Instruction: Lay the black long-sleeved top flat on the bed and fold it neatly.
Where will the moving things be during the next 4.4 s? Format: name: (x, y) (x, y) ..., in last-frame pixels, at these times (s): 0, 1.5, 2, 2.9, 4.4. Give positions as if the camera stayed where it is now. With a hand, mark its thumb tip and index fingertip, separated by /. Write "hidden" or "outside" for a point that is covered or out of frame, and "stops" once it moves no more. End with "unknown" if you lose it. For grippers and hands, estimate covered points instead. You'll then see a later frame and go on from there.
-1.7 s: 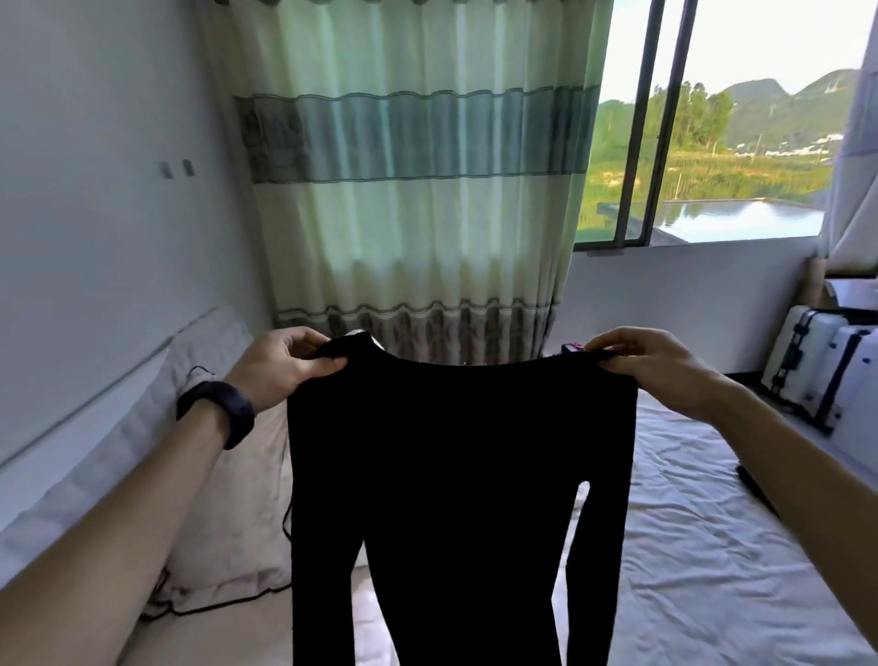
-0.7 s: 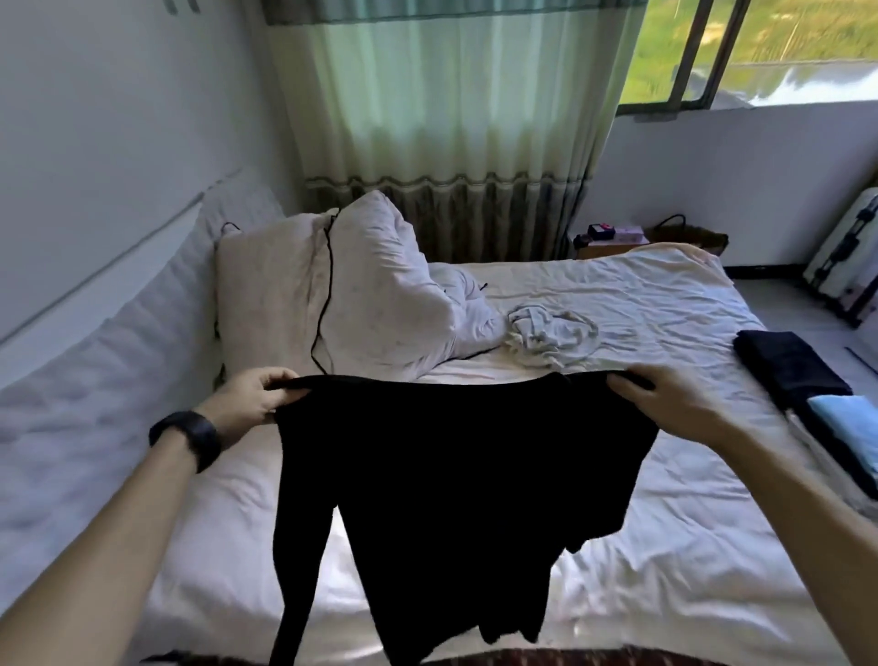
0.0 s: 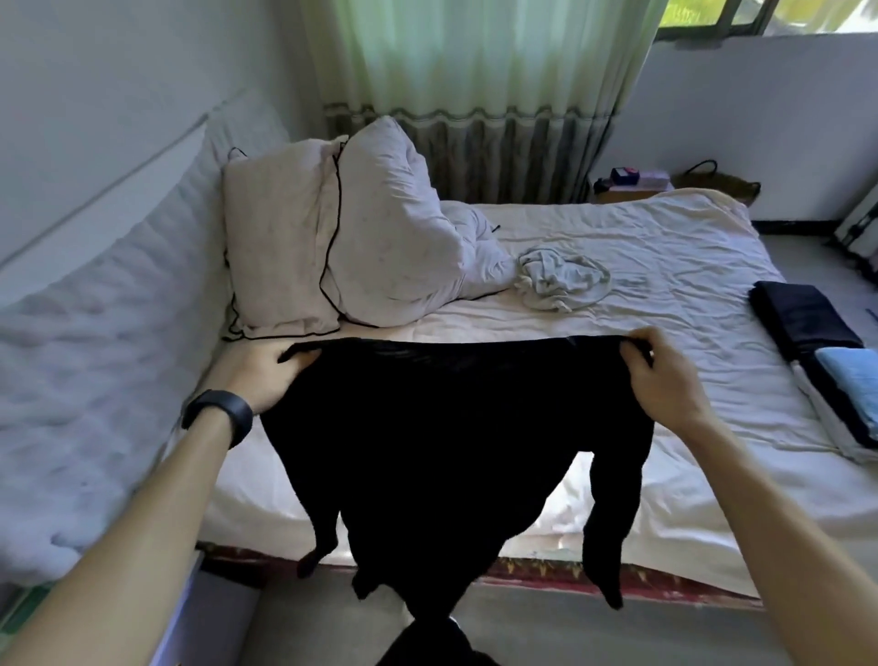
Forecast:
black long-sleeved top: (446, 460) (436, 407) (437, 403) (457, 384) (433, 422)
left hand: (312, 343)/(316, 345) (379, 330)/(372, 332) (465, 380)/(460, 361) (517, 447)/(513, 414) (359, 523)/(355, 530)
right hand: (625, 347)/(619, 346) (475, 338)/(488, 324) (486, 430)/(502, 440) (626, 382)/(642, 398) (505, 526)/(502, 538)

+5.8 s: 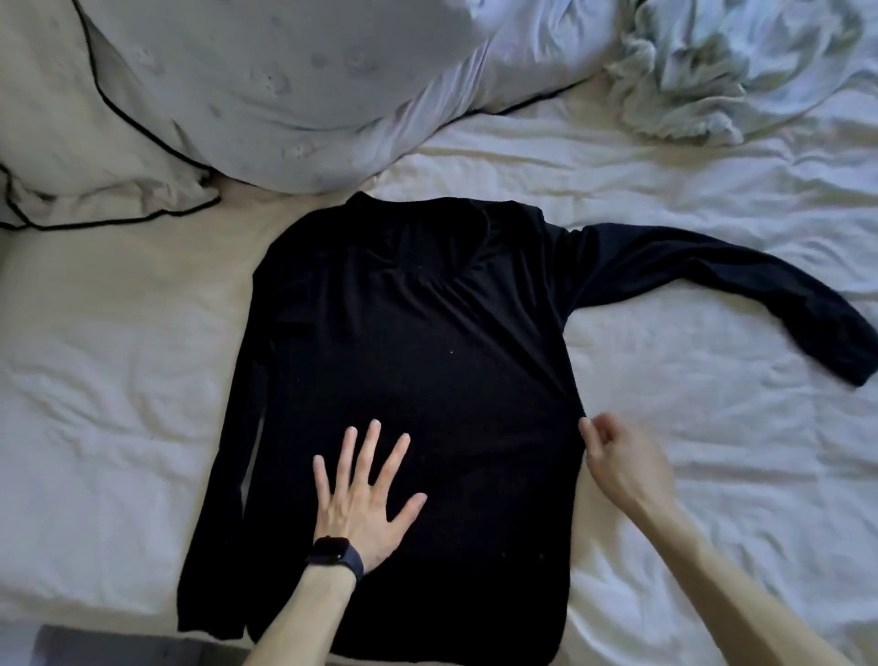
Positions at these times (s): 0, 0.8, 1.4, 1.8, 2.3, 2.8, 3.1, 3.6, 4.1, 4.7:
black long-sleeved top: (418, 419) (421, 377) (545, 328) (607, 333) (771, 302) (849, 312) (849, 315) outside (588, 294) (588, 294)
left hand: (418, 495)/(397, 438) (508, 311)/(494, 276) (580, 230)/(572, 226) (707, 262)/(680, 260) (869, 279)/(820, 299) outside outside outside (699, 290)/(684, 278) (562, 356)/(559, 300)
right hand: (590, 416)/(596, 444) (739, 304)/(754, 324) outside outside outside outside outside outside (836, 287)/(834, 278) (599, 356)/(623, 312)

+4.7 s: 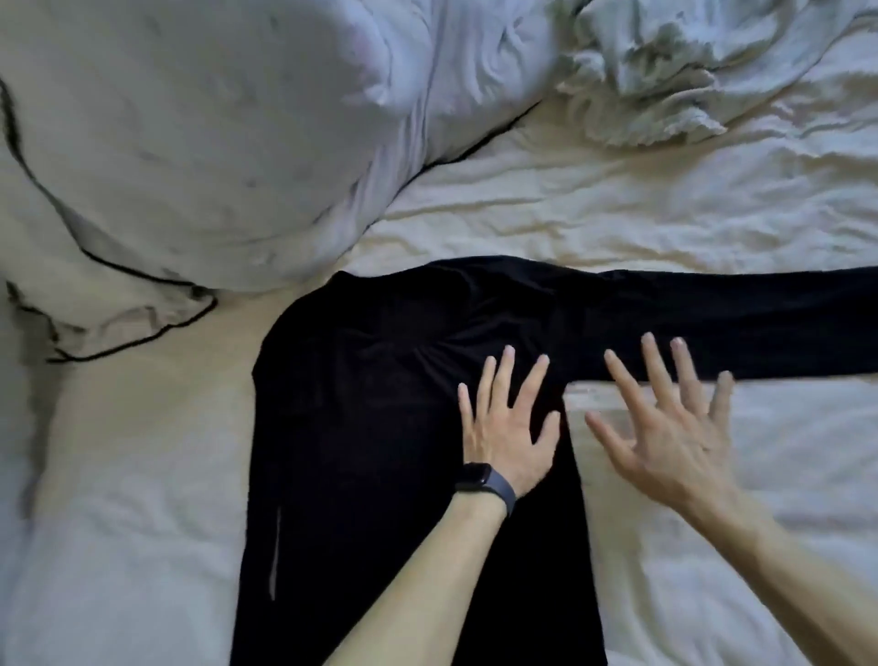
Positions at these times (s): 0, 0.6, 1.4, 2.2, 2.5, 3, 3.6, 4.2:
black long-sleeved top: (418, 501) (389, 478) (288, 510) (209, 502) (241, 510) (132, 515) (144, 463) (44, 543)
left hand: (555, 416)/(540, 356) (248, 619)/(249, 617) (85, 493)/(102, 463) (38, 451)/(37, 453) (59, 474)/(64, 474) outside (11, 471)/(10, 477) outside
right hand: (593, 413)/(616, 355) (280, 574)/(309, 505) (268, 543)/(303, 507) (224, 347)/(224, 338) (191, 384)/(205, 362) (162, 393)/(161, 384) (81, 411)/(83, 403) outside/(64, 437)

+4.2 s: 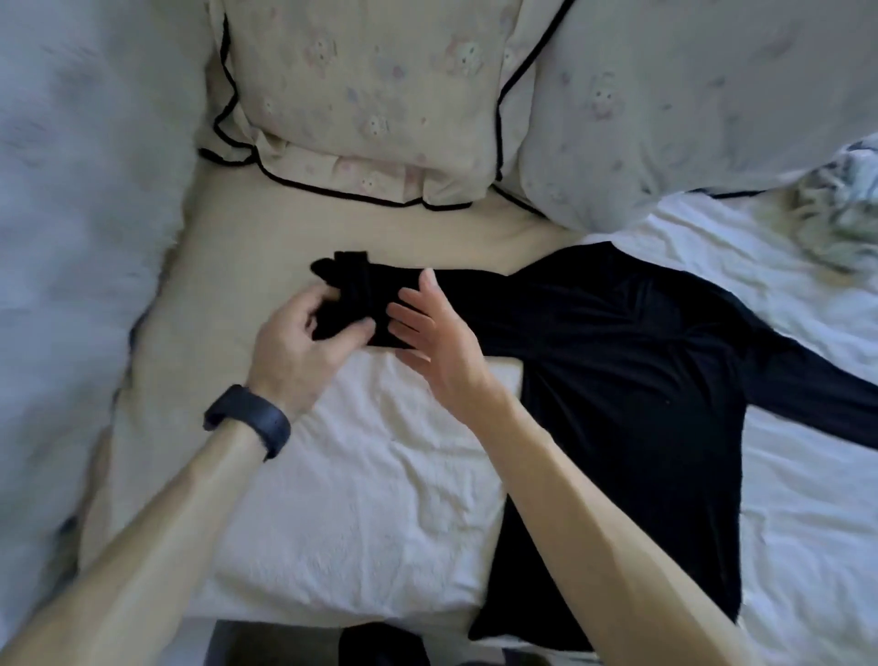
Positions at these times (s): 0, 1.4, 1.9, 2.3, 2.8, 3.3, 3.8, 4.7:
black long-sleeved top: (631, 433) (624, 461) (624, 450) (620, 455) (623, 445) (618, 436) stops
left hand: (372, 321)/(364, 304) (578, 416)/(569, 381) (534, 364)/(530, 364) (552, 367)/(539, 352) (534, 349)/(524, 351) (570, 333)/(561, 305) (607, 358)/(603, 311) (843, 477)/(848, 436)
right hand: (419, 274)/(390, 293) (746, 589)/(755, 591) (612, 316)/(616, 320) (573, 281)/(573, 290) (552, 252)/(567, 258) (649, 427)/(658, 411) (667, 539)/(680, 506) outside

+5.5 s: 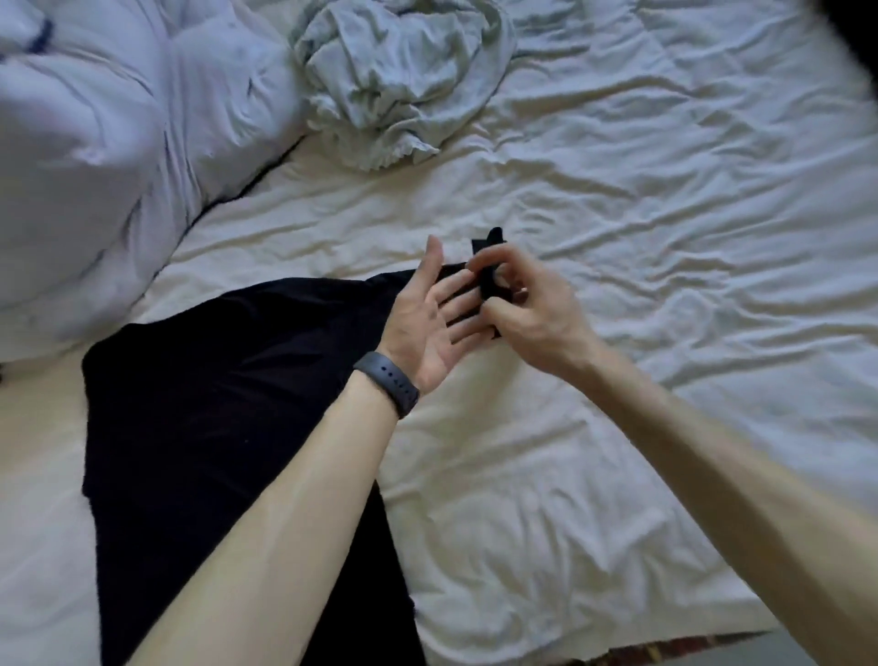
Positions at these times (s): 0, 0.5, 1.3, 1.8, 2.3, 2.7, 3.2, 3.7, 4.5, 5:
black long-sleeved top: (247, 474) (249, 521) (260, 517) (244, 510) (225, 494) (237, 494) (247, 496) (247, 496) (244, 500) (230, 538)
left hand: (439, 243)/(484, 275) (37, 641)/(66, 613) (198, 431)/(195, 405) (267, 304)/(248, 293) (291, 282)/(285, 287) (288, 305)/(288, 280) (246, 532)/(227, 487) (219, 626)/(198, 574) outside outside
right hand: (492, 305)/(469, 273) (314, 624)/(327, 561) (311, 408)/(320, 419) (316, 388)/(313, 392) (330, 384)/(333, 393) (327, 397)/(338, 395) (238, 407)/(254, 358) (222, 583)/(208, 540) outside outside

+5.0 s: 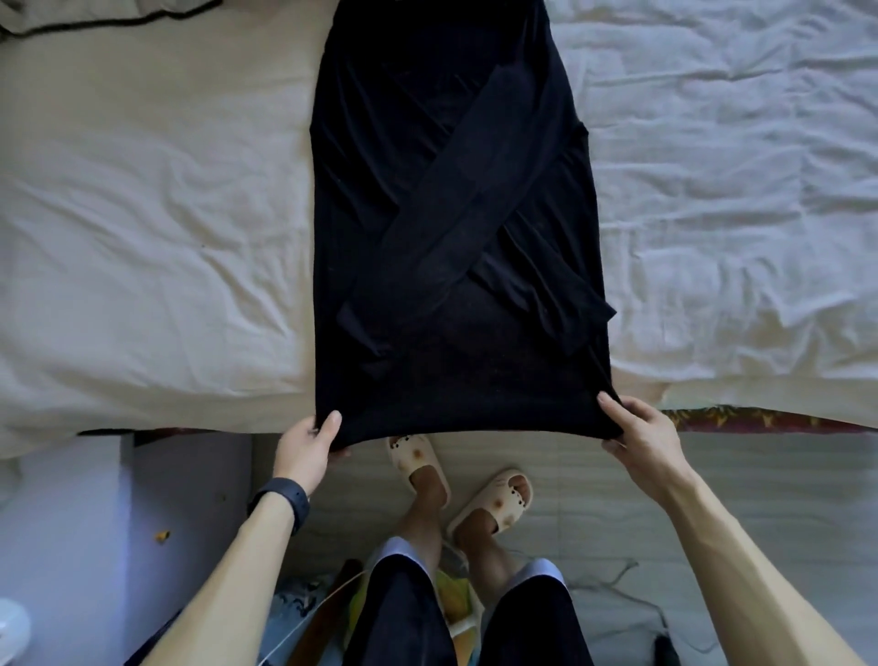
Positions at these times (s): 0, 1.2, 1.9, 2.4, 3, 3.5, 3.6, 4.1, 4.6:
black long-sleeved top: (460, 213) (455, 228) (454, 188) (455, 185) (457, 167) (455, 174) (455, 174) (459, 166) (458, 162)
left hand: (335, 411)/(339, 432) (290, 344)/(289, 325) (335, 60)/(329, 77) (344, 55)/(335, 61) (353, 76)/(345, 69) (344, 89)/(331, 81) (346, 79)/(334, 75) (320, 77)/(317, 76) (342, 160)/(311, 187)
right hand: (600, 394)/(596, 405) (667, 351)/(653, 337) (588, 80)/(588, 92) (561, 73)/(566, 84) (551, 76)/(548, 49) (566, 81)/(570, 67) (557, 80)/(563, 63) (565, 40)/(582, 32) (567, 179)/(585, 216)

